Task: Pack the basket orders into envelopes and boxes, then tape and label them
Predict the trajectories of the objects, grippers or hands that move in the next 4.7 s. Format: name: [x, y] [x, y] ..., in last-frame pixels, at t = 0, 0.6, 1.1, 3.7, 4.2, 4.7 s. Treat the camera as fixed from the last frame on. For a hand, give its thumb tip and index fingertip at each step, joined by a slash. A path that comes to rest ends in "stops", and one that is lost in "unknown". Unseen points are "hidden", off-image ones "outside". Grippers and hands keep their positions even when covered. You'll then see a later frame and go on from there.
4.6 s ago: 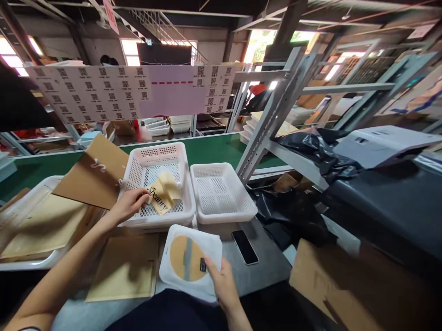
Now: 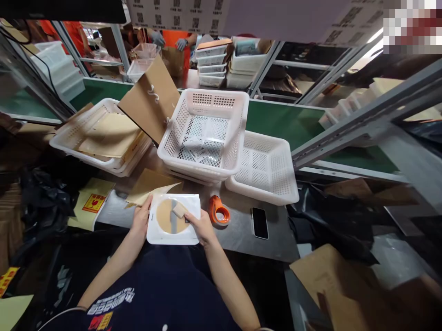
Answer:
white pouch with round tan disc: [173, 220] [182, 206] [185, 212] hidden hidden hidden
yellow padded envelope: [150, 187] [161, 196] [176, 200] [177, 216] [167, 212] [164, 196]
left hand: [153, 195]/[152, 196] [172, 214]/[167, 205] [172, 224]/[171, 217] [171, 213]/[173, 209] [160, 215]/[157, 206] [155, 203]/[155, 192]
right hand: [184, 212]/[184, 209] [179, 200]/[179, 199] [192, 201]/[189, 203] [181, 208]/[183, 207] [171, 213]/[171, 215] [151, 227]/[153, 229]

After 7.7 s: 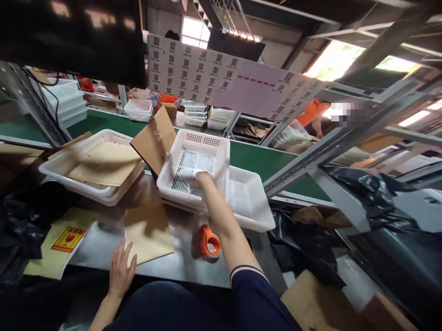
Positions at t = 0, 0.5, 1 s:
white shipping label: [187, 174] [184, 159] [155, 240]
left hand: [134, 255]/[132, 241] [129, 241]/[129, 231] [151, 240]/[150, 246]
right hand: [191, 182]/[198, 179] [193, 171]/[190, 169] [163, 233]/[163, 236]

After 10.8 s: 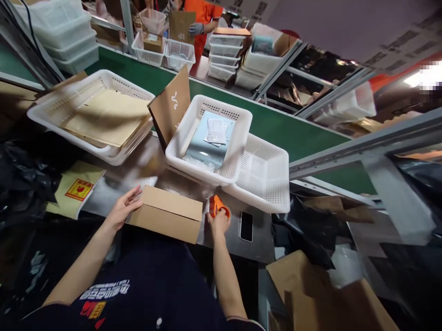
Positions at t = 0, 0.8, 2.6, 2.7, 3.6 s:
brown cardboard box: [166, 214] [168, 222] [167, 219] [167, 218] [182, 222]
orange tape dispenser: [219, 208] [169, 212] [169, 216] [169, 216] [216, 242]
left hand: [144, 200]/[141, 187] [153, 201]/[155, 193] [132, 197]/[144, 194] [133, 200]/[146, 194] [150, 215]/[154, 192]
right hand: [209, 215]/[218, 211] [170, 222]/[173, 221] [165, 220]/[175, 225] [165, 220]/[174, 225] [218, 251]/[226, 253]

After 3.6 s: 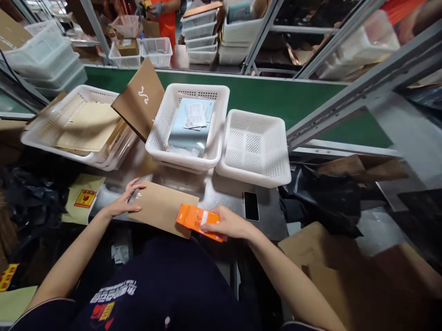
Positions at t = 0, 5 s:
brown cardboard box: [163, 208] [162, 190]
left hand: [141, 208]/[145, 187] [147, 204]/[130, 174]

